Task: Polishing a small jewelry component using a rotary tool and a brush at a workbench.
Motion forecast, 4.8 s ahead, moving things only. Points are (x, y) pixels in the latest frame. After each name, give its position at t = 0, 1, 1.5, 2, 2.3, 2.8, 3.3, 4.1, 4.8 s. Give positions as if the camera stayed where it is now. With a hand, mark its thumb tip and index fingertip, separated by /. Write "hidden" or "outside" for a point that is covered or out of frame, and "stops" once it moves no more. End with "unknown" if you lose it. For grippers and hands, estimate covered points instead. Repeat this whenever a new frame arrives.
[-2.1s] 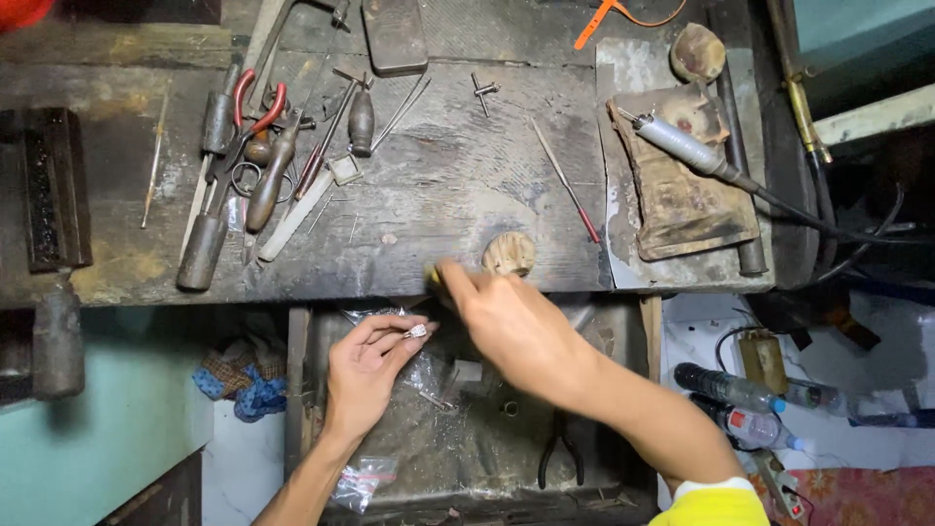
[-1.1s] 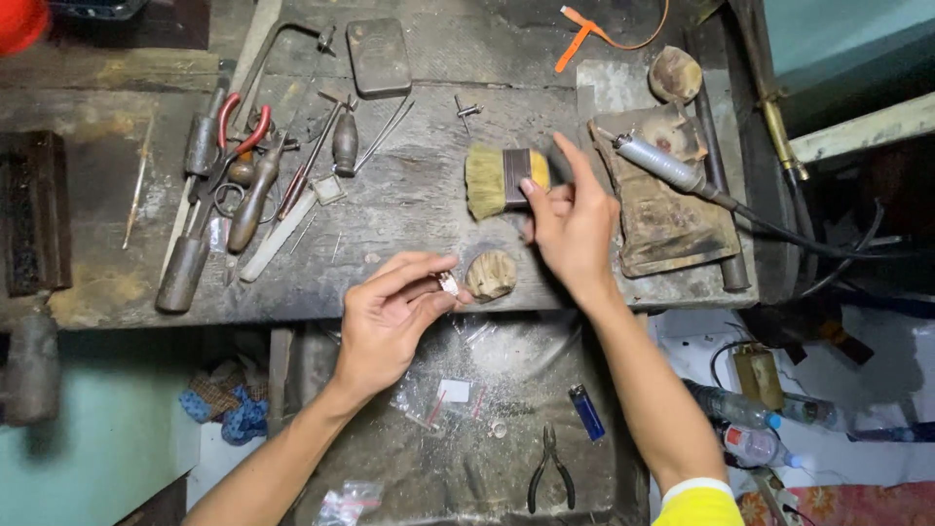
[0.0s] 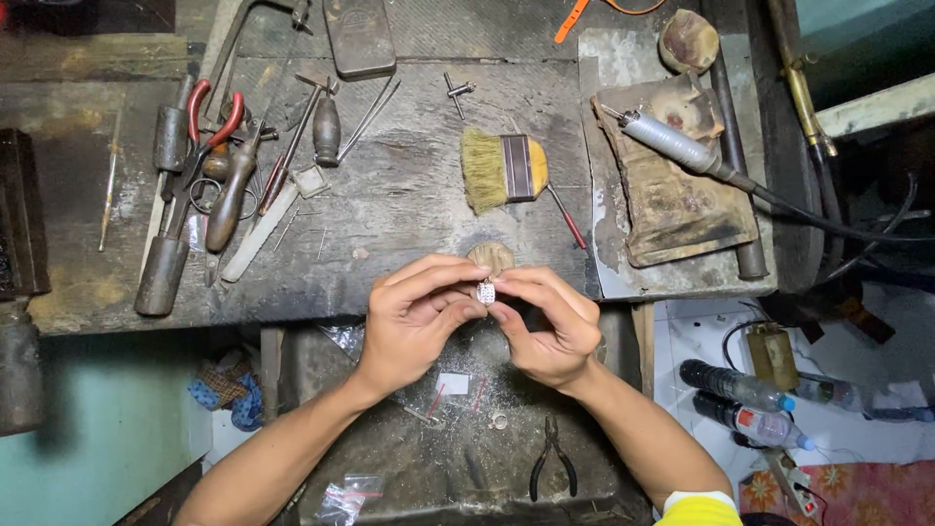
small silver ring: (485, 292) (485, 297) (483, 294) (478, 290) (476, 290) (478, 288) (478, 283) (471, 271) (461, 265)
left hand: (479, 302)/(483, 272) (487, 304)/(485, 280) (480, 300)/(478, 274) (478, 302)/(473, 267) (479, 302)/(471, 269) (477, 299)/(471, 272) (473, 291)/(473, 267) (469, 278)/(470, 261) (461, 278)/(455, 240)
right hand: (493, 299)/(498, 287) (491, 301)/(497, 292) (491, 300)/(495, 290) (487, 295)/(491, 289) (486, 294)/(489, 290) (485, 293)/(489, 288) (487, 289)/(489, 282) (662, 173)/(710, 147) (666, 146)/(687, 131)

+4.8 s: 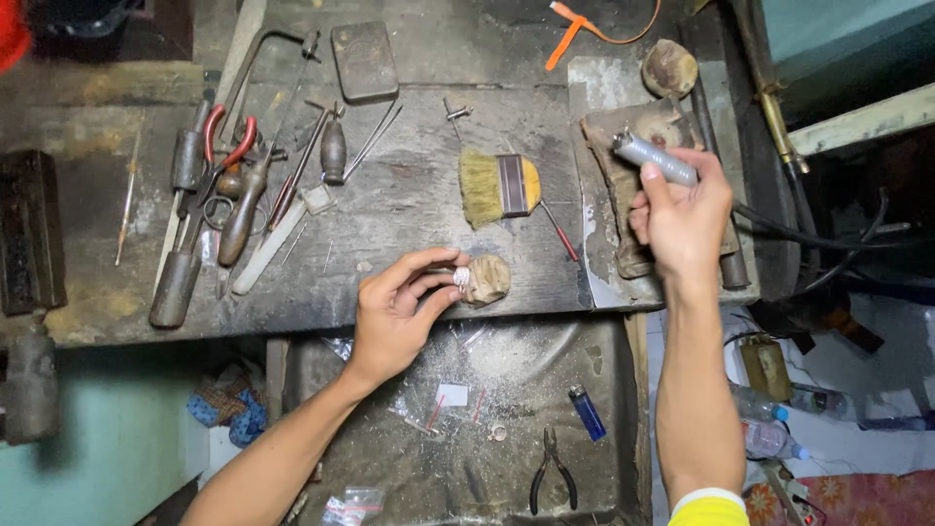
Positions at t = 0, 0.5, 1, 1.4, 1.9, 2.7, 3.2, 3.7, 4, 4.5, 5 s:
small silver ring: (462, 276) (472, 245) (488, 255) stops
silver rotary tool handpiece: (657, 161) (643, 258) (587, 256) (579, 251) (578, 248) (584, 247) (585, 245) (584, 244) (593, 244) (586, 245) (585, 245)
left hand: (461, 289)/(456, 253) (467, 256)/(471, 228) (480, 264)/(492, 248) stops
right hand: (651, 165)/(670, 151) (602, 250)/(673, 261) (563, 262)/(600, 252) (550, 257)/(595, 246) (550, 253)/(595, 240) (548, 247)/(588, 238) (551, 244)/(589, 235) (549, 245)/(588, 234) (557, 237)/(597, 228) (553, 243)/(592, 234) (551, 241)/(591, 232)

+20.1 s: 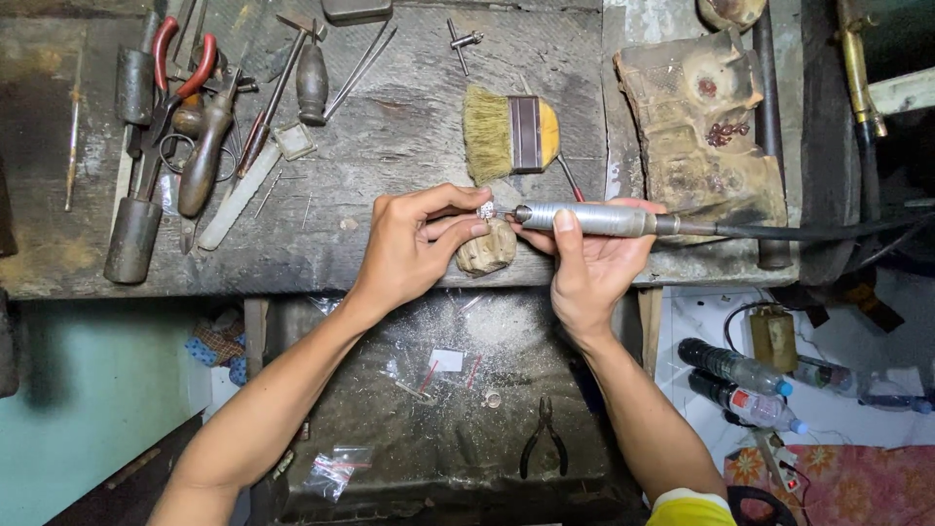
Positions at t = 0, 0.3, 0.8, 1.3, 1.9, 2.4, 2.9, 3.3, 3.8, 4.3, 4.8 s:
right hand: (562, 208)/(613, 195) (565, 206)/(615, 193) (566, 207)/(617, 192) (581, 211)/(625, 198) (553, 214)/(618, 206) (551, 210)/(616, 202) (553, 213)/(616, 206) (552, 211)/(613, 202) (555, 212)/(614, 202) stops

